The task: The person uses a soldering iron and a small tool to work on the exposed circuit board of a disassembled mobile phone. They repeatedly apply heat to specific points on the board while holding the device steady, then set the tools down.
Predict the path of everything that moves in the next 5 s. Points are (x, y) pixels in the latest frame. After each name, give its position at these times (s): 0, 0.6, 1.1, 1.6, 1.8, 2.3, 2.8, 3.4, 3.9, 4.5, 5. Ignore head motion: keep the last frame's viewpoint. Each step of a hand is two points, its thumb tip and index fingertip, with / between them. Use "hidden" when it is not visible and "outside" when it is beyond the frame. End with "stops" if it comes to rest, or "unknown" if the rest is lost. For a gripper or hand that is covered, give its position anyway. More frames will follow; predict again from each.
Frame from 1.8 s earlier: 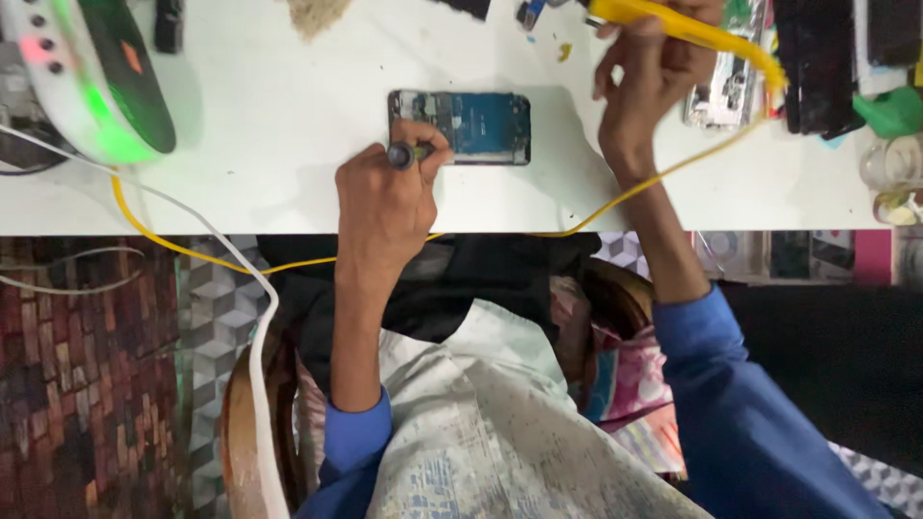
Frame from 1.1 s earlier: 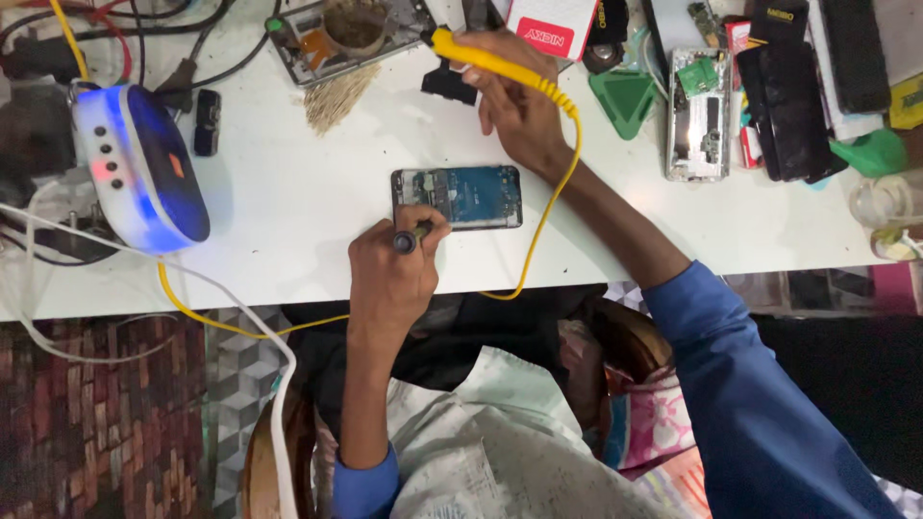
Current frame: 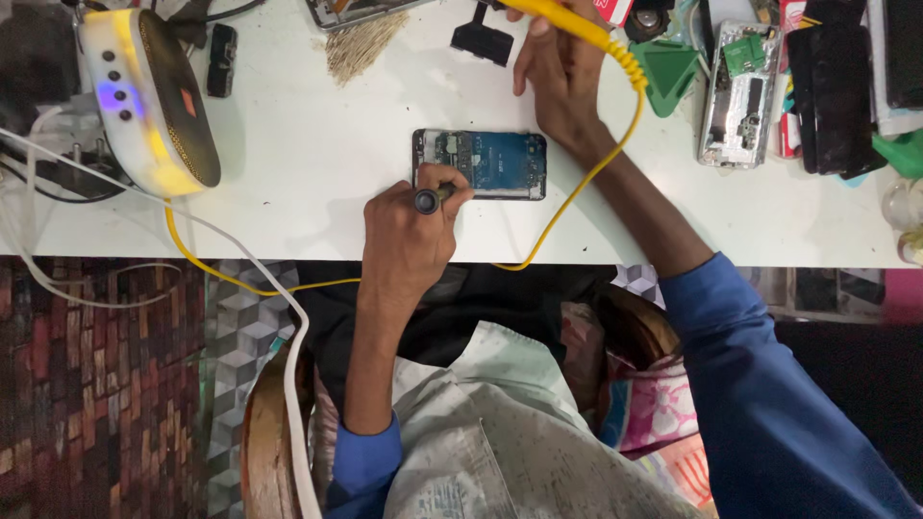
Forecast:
yellow soldering iron: (537, 6) (714, 193) (677, 218) (666, 230) (664, 232) (659, 240) (657, 241) (650, 242) stops
black and green screwdriver: (438, 195) (437, 193) (446, 199) (448, 197) (450, 199) (454, 200) (456, 199) (458, 199) (467, 213) (455, 230) (476, 212)
left hand: (468, 188)/(449, 194) (465, 191)/(448, 193) (469, 194)/(447, 201) (470, 196)/(451, 200) (468, 194)/(450, 193) (474, 194)/(453, 194) (475, 195)/(456, 195) (474, 192)/(457, 188) (475, 206)/(461, 198) (460, 211)/(454, 206) (463, 210)/(466, 204)
right hand: (544, 17)/(535, 6) (748, 195)/(738, 192) (742, 234)/(702, 225) (735, 240)/(696, 237) (731, 245)/(693, 240) (723, 246)/(683, 246) (715, 239)/(690, 249) (717, 242)/(678, 254) (710, 242)/(685, 250) (697, 245)/(677, 249) (699, 249)/(678, 251)

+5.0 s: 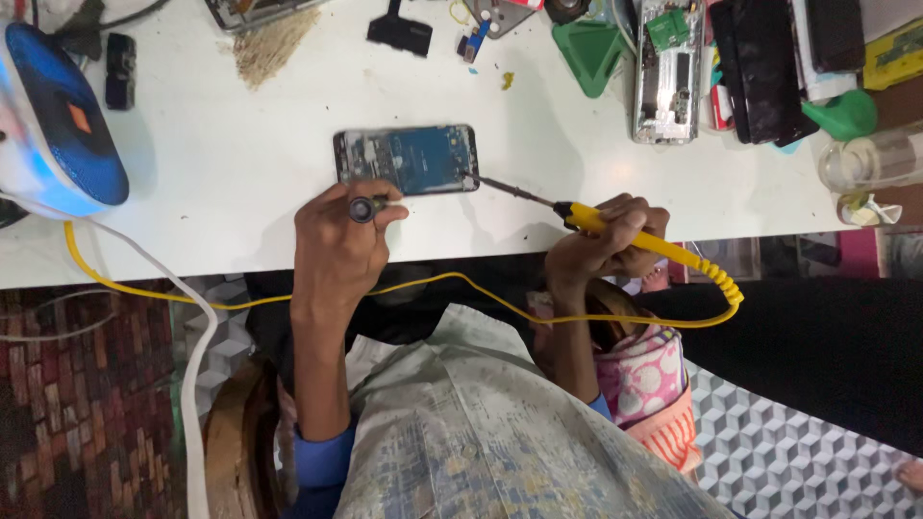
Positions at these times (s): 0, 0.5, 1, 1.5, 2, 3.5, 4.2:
yellow soldering iron: (584, 218) (609, 208) (598, 204) (592, 201) (603, 196) (637, 211) (642, 211)
black and green screwdriver: (375, 203) (356, 192) (349, 190) (362, 194) (324, 154) stops
blue phone circuit board with screen: (417, 159) (419, 155) (416, 151) (418, 150) (418, 150) (427, 155) (436, 117)
left hand: (385, 203)/(383, 197) (370, 183)/(370, 180) (376, 182)/(367, 181) (388, 181)/(378, 176) (293, 197)/(323, 150) (376, 157)/(388, 154) (386, 138)/(398, 126)
right hand: (635, 219)/(619, 223) (670, 206)/(641, 212) (665, 196)/(631, 204) (654, 189)/(622, 198) (668, 185)/(633, 196) (675, 219)/(676, 201) (697, 210)/(670, 197)

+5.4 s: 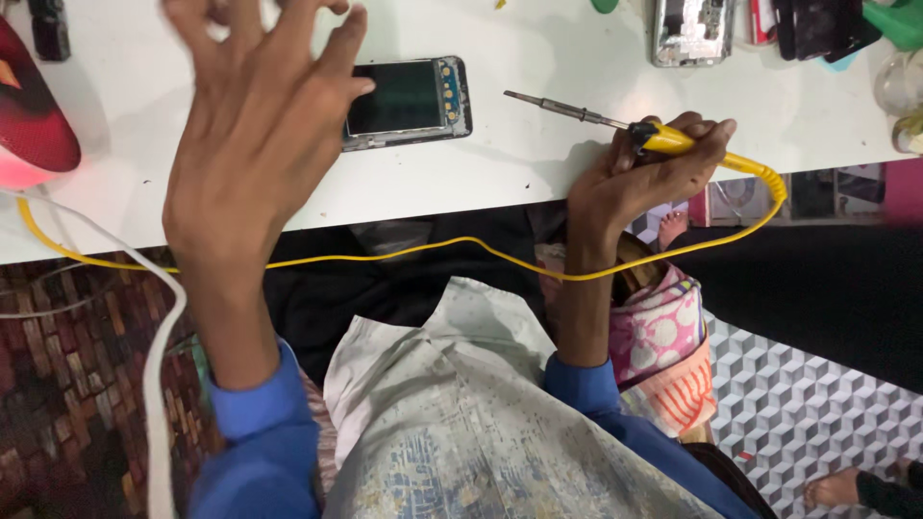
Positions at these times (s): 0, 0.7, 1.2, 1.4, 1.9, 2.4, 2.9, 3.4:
yellow soldering iron: (663, 138) (648, 140) (626, 142) (626, 84) outside outside outside outside
black and green screwdriver: (257, 89) (257, 89) (228, 105) (207, 110) (227, 61) (220, 45) (221, 53) (109, 131)
left hand: (345, 92)/(336, 40) (274, 154)/(236, 133) (274, 155)/(233, 131) (239, 155)/(221, 136) (273, 123)/(243, 111) (284, 119)/(256, 116) (284, 122)/(255, 115) (184, 139)/(168, 132)
right hand: (733, 133)/(689, 131) (721, 133)/(680, 132) (709, 137)/(666, 129) (687, 107)/(656, 73) outside outside outside outside

